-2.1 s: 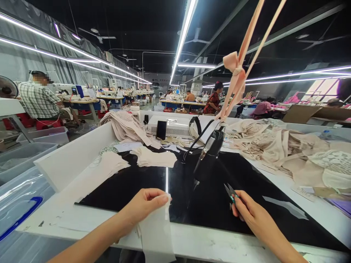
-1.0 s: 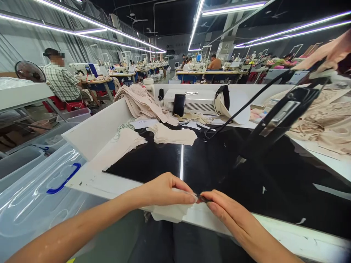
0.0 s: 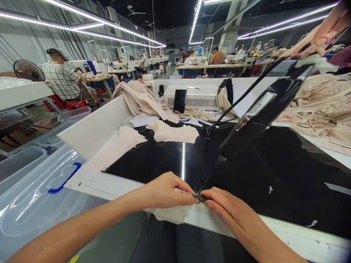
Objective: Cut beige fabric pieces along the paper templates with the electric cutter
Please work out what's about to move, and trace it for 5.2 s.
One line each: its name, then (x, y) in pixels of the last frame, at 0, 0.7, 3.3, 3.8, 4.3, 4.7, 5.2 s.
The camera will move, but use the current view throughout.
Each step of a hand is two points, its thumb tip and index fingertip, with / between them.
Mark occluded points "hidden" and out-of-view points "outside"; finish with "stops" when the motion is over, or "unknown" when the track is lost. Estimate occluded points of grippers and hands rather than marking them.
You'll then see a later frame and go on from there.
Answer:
teal thread snips: (201, 197) (198, 197) (268, 179) stops
beige fabric piece: (171, 214) (171, 214) (183, 203) (163, 192) (167, 177) (177, 117) (175, 136)
left hand: (197, 204)/(199, 206) (197, 204)/(197, 208) (203, 197)/(199, 194) (170, 173)/(166, 176) (167, 152)/(164, 155) (164, 113)/(165, 116) (163, 137)/(165, 138)

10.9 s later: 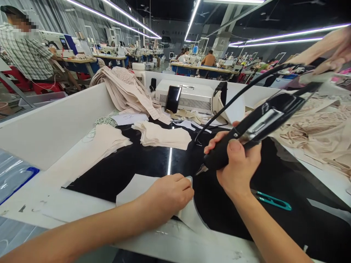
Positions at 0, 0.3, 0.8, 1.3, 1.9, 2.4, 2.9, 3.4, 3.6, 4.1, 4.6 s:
pale fabric piece with seam: (159, 191) (153, 189) (148, 189) (146, 188) (146, 188) (146, 188) (145, 188) (146, 189) (147, 188) (146, 189) (167, 186)
black electric cutter: (256, 128) (250, 127) (251, 129) (251, 130) (251, 130) (252, 129) (252, 131) (248, 130) (250, 130) (246, 133) (284, 134)
left hand: (179, 191)/(182, 202) (181, 193)/(183, 201) (183, 193)/(186, 201) (184, 195)/(188, 195) (183, 194)/(188, 198) (185, 192)/(186, 194) (185, 193)/(187, 195) (184, 192)/(185, 196) (184, 191)/(184, 197) (184, 192)/(184, 196) (174, 172)/(173, 173)
right hand: (226, 135)/(232, 133) (227, 135)/(225, 129) (225, 137)/(221, 131) (223, 140)/(221, 137) (225, 139)/(224, 131) (225, 140)/(223, 131) (224, 141)/(226, 136) (219, 142)/(222, 136) (223, 141)/(222, 134) (215, 142)/(222, 130) (226, 144)/(239, 139)

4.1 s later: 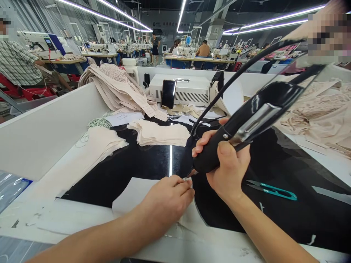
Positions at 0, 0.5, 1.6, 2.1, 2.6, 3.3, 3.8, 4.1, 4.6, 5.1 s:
pale fabric piece with seam: (147, 189) (168, 184) (146, 179) stops
black electric cutter: (248, 126) (286, 122) (308, 151) (312, 151) (310, 153) (309, 151) (313, 153) (311, 156) (312, 158) (321, 163)
left hand: (186, 190)/(187, 194) (174, 170)/(173, 171) (194, 195)/(190, 197) (189, 197)/(186, 199) (187, 195)/(186, 199) (194, 198)/(188, 204) (193, 198)/(186, 204) (193, 201)/(187, 203) (188, 204)/(186, 207) (187, 205)/(187, 206)
right hand: (215, 138)/(222, 124) (227, 140)/(240, 132) (242, 162)/(256, 148) (247, 162)/(257, 146) (243, 164)/(255, 148) (246, 164)/(256, 147) (246, 167)/(255, 147) (243, 169)/(254, 149) (240, 169)/(251, 150) (245, 174)/(257, 153)

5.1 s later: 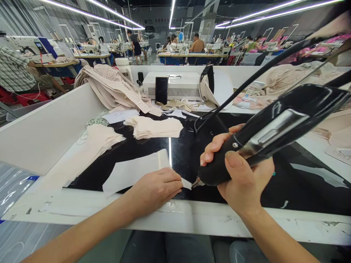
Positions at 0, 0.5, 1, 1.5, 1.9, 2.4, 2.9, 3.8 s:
black electric cutter: (270, 131) (269, 134) (267, 141) (266, 135) (262, 131) (239, 128) (253, 129) (248, 135)
right hand: (217, 147)/(232, 133) (216, 149)/(230, 135) (223, 148)/(236, 133) (217, 147)/(233, 133) (215, 141)/(232, 128) (196, 141)/(213, 130) (210, 140)/(226, 129) (200, 149)/(215, 136)

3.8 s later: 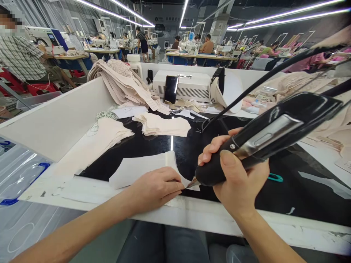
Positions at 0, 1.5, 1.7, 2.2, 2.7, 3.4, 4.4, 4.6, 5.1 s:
pale fabric piece with seam: (148, 166) (157, 185) (155, 184) (150, 185) (150, 186) (153, 187) (153, 187) (153, 187) (161, 188)
black electric cutter: (267, 137) (257, 121) (258, 122) (239, 123) (231, 126) (236, 130) (233, 133) (232, 133) (235, 135)
left hand: (182, 189)/(183, 192) (171, 173)/(183, 165) (176, 180)/(193, 164) (173, 183)/(183, 171) (171, 181)/(184, 171) (172, 183)/(186, 171) (172, 186)/(187, 172) (172, 186)/(189, 171) (163, 175)/(165, 179)
right hand: (215, 147)/(230, 136) (222, 123)/(233, 124) (220, 124)/(231, 125) (207, 125)/(221, 126) (201, 133)/(217, 133) (201, 135)/(211, 135) (198, 138)/(208, 136) (199, 137)/(208, 135) (200, 138)/(211, 139)

